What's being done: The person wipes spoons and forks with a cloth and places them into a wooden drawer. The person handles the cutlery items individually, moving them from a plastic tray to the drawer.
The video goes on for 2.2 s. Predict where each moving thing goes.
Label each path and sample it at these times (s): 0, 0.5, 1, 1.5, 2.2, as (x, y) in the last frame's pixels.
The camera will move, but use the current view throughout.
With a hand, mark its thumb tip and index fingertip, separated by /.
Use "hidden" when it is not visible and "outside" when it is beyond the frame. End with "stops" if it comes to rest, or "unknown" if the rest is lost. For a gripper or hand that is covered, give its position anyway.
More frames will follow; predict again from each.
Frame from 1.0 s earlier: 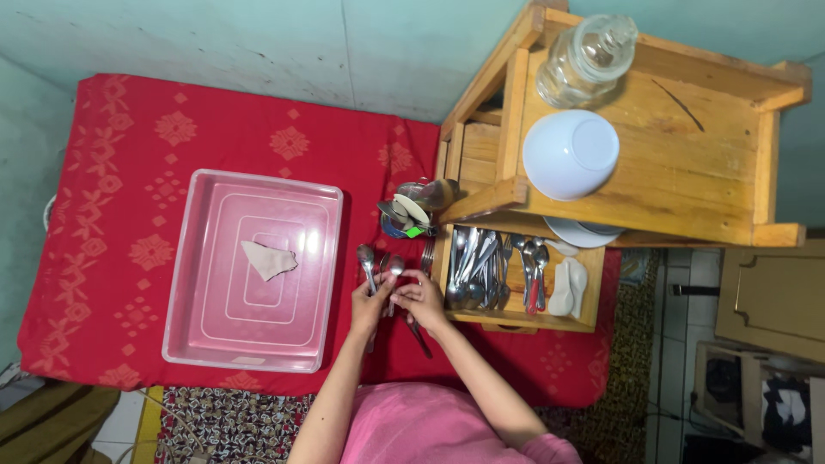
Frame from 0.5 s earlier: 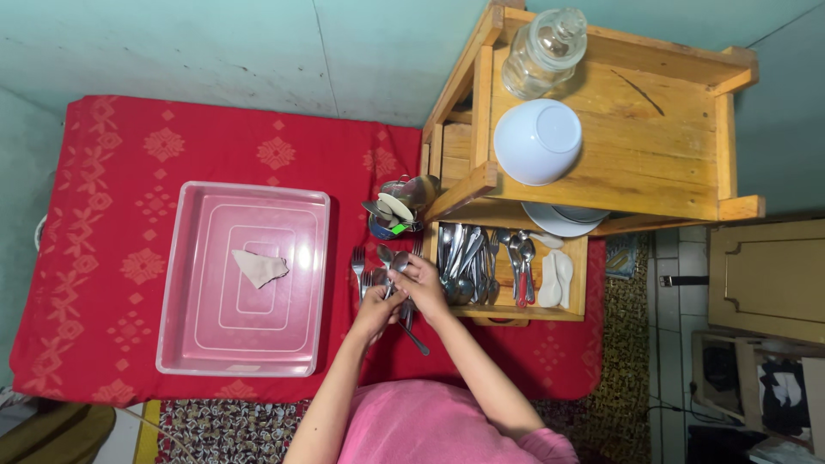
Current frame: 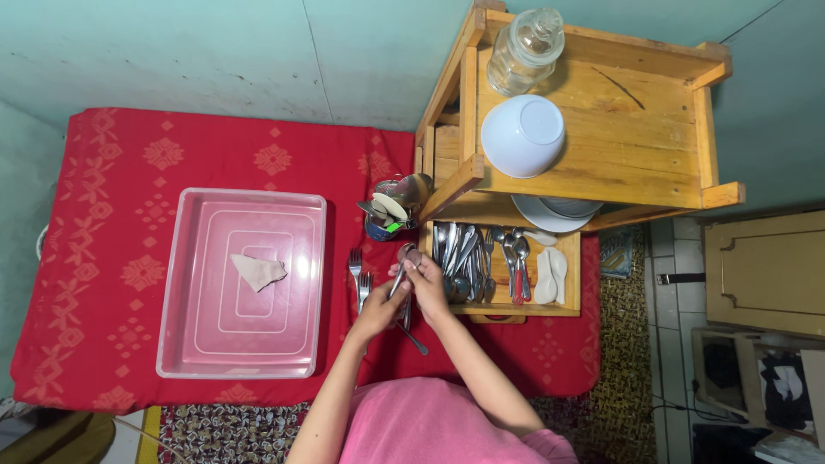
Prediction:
bunch of metal spoons: (404, 268) (403, 279) (468, 281) (512, 248) (517, 255)
metal fork: (410, 335) (410, 335) (410, 335) (410, 335) (384, 312)
left hand: (405, 285)/(405, 299) (410, 276)/(396, 252) (400, 264)/(395, 253) (372, 286)/(354, 277) (354, 280)/(346, 273)
right hand: (407, 261)/(401, 258) (406, 280)/(399, 262) (458, 279)/(460, 268) (514, 252)/(527, 235) (517, 250)/(529, 243)

